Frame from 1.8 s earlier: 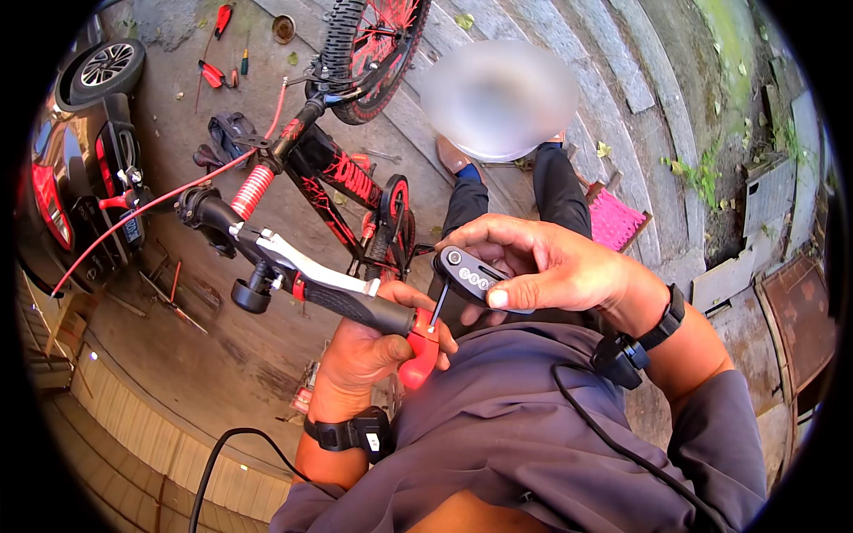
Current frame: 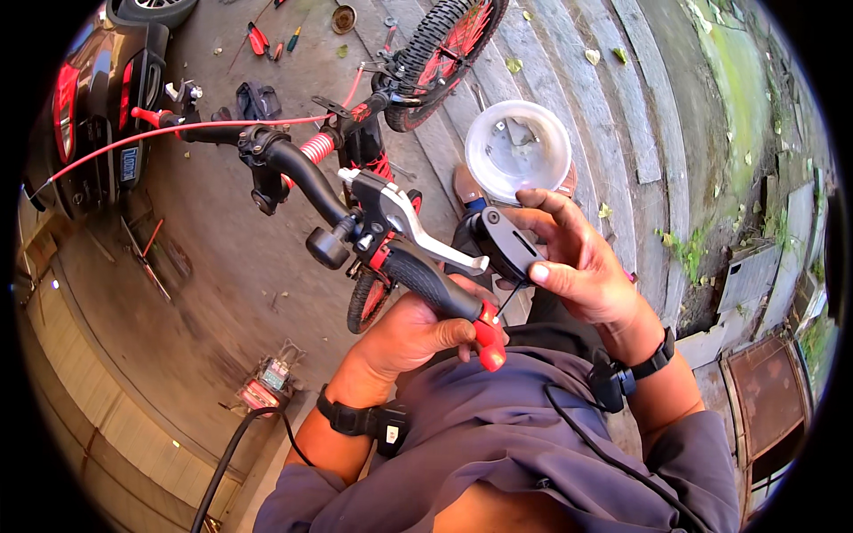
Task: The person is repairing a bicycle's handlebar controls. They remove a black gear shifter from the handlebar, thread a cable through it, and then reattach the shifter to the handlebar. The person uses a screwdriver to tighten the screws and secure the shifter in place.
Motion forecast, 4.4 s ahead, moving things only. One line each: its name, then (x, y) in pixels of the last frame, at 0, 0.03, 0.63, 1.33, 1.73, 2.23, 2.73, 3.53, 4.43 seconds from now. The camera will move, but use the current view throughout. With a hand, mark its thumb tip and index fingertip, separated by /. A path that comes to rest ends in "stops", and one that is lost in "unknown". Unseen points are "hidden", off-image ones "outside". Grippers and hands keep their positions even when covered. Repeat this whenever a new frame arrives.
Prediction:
black folding hex key multi-tool: (508, 245) (510, 246) (552, 262) (559, 268) (569, 257) (528, 316) (528, 328) stops
black and red child's bicycle: (353, 167) (354, 166) (339, 171) (329, 177) (328, 177) (332, 178) (330, 178) (329, 174) (338, 178)
left hand: (474, 332)/(493, 308) (474, 330)/(493, 308) (443, 306)/(459, 271) (453, 303)/(464, 270) (457, 305)/(466, 270) (450, 300)/(458, 269) (375, 261)/(412, 233) (383, 261)/(418, 242) (385, 264)/(410, 237)
right hand: (532, 272)/(516, 188) (534, 274)/(514, 190) (539, 294)/(535, 231) (579, 240)/(574, 215) (595, 212)/(582, 188) (496, 361)/(488, 270) (484, 350)/(483, 286) stops

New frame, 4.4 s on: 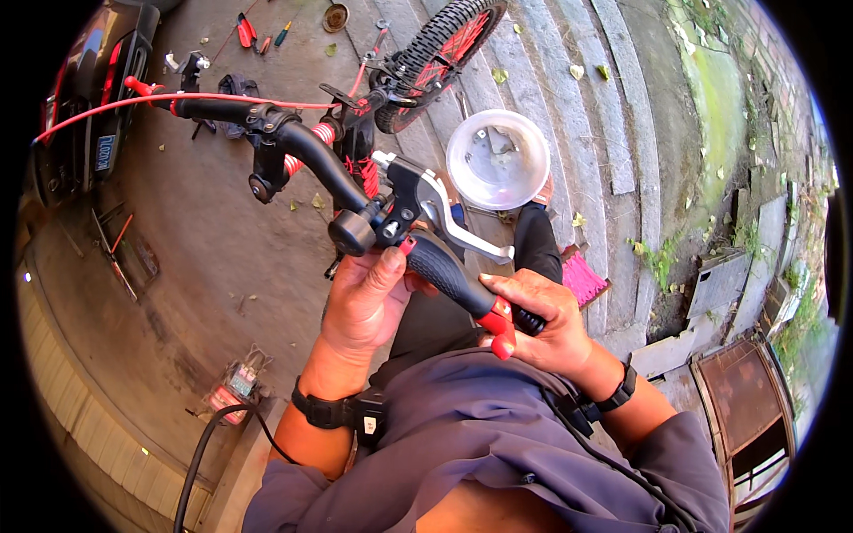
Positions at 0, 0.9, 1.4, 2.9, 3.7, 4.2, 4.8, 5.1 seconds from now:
black handlebar grip with red bar end: (457, 284) (456, 284) (455, 283) (467, 270) (464, 268) stops
left hand: (394, 250)/(416, 226) (404, 265)/(417, 230) (446, 285)/(442, 252) (456, 277)/(461, 252) (450, 275)/(458, 240) stops
right hand: (488, 344)/(485, 282) (489, 344)/(493, 286) (486, 335)/(491, 285) (485, 313)/(499, 278) (486, 309)/(496, 280) stops

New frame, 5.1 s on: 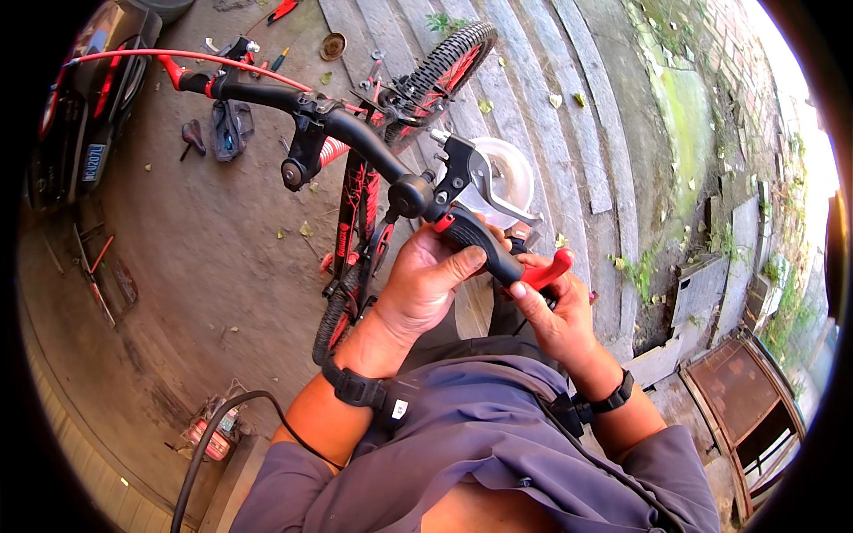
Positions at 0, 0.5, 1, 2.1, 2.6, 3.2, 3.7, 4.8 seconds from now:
black and red child's bicycle: (368, 160) (357, 151) (352, 148) (354, 148) (366, 157) stops
left hand: (484, 253)/(486, 221) (487, 250)/(495, 228) (487, 252)/(493, 225) (487, 250)/(493, 228) (480, 250)/(485, 223) (480, 250)/(485, 223) (478, 250)/(483, 222) (482, 284)/(487, 244)

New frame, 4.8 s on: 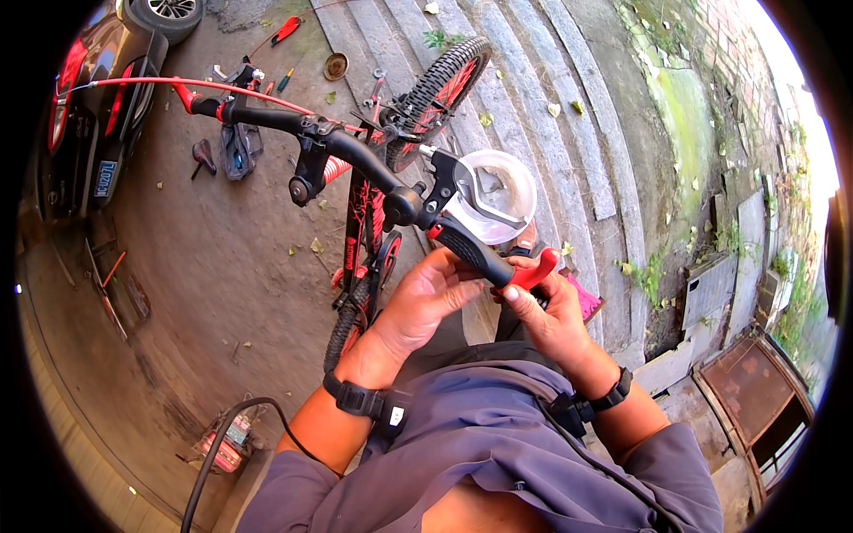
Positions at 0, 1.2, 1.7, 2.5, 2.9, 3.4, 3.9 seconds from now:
black folding hex key multi-tool: (533, 297) (393, 301) (405, 246) (409, 244) (388, 279) (415, 297) (495, 319)
left hand: (477, 288)/(482, 251) (419, 318)/(413, 294) (424, 234)/(424, 208) (418, 238)/(420, 206) (392, 280)/(397, 248) (415, 303)/(422, 271) (495, 334)/(496, 303)
right hand: (505, 293)/(504, 266) (498, 283)/(496, 250) (499, 290)/(498, 248) (499, 290)/(496, 252) (498, 292)/(496, 250) (495, 313)/(498, 248) (480, 359)/(488, 286)

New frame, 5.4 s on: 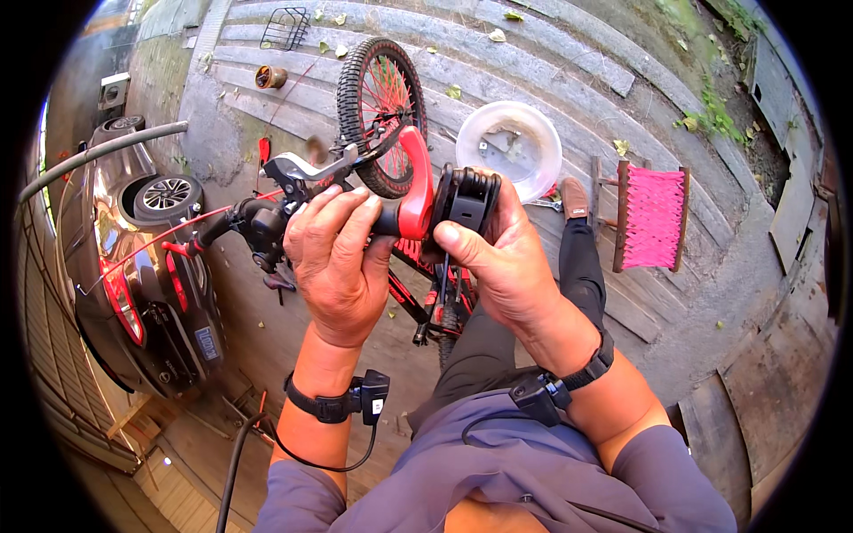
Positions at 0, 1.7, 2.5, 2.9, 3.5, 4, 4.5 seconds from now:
black folding hex key multi-tool: (465, 208) (484, 198) (479, 213) (479, 212) (522, 204) (481, 206) (525, 218)
black and red child's bicycle: (367, 220) (347, 216) stops
black handlebar grip with red bar end: (382, 217) (406, 216) (406, 214) (403, 217) (400, 217) (400, 217) (399, 224)
left hand: (384, 232)/(374, 198) (427, 242)/(394, 197) (420, 242)/(397, 199) (421, 247)/(400, 196) (418, 246)/(404, 200) (422, 248)/(407, 204) (421, 251)/(408, 209)
right hand: (443, 224)/(454, 178) (477, 210)/(488, 164) (461, 232)/(474, 183) (441, 238)/(465, 182) (517, 204)/(521, 172) (463, 223)/(473, 184) (526, 216)/(524, 188)

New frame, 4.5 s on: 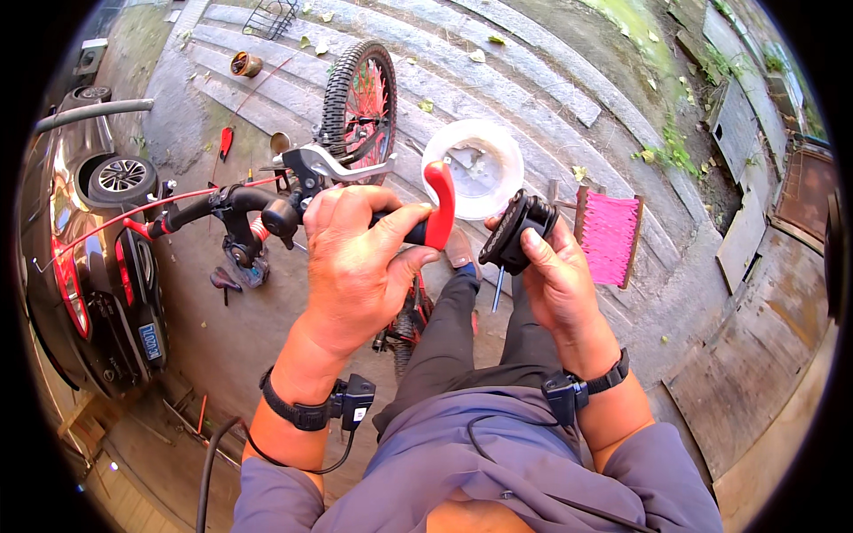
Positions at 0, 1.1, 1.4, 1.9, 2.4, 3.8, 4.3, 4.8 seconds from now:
black folding hex key multi-tool: (517, 231) (574, 210) (574, 202) (592, 210) (598, 247) (581, 234) (579, 253) (520, 220)
black and red child's bicycle: (344, 216) (335, 196) (331, 193) (347, 205) (347, 205) (347, 205) (347, 205) (324, 202)
black handlebar grip with red bar end: (405, 227) (389, 227) (392, 227) (382, 221) (382, 221) (382, 221) (382, 221) (389, 226)
left hand: (426, 254)/(423, 212) (421, 263)/(411, 214) (421, 268)/(411, 211) (436, 332)/(418, 300) (575, 279)/(567, 226) (519, 251)/(509, 245) (523, 257)/(512, 251) (472, 239)/(465, 237)
right hand: (522, 229)/(515, 204) (599, 181)/(553, 178) (601, 175)/(556, 171) (610, 182)/(556, 184) (606, 196)/(539, 209) (612, 271)/(579, 199) (583, 262)/(568, 239) (528, 243)/(506, 201)

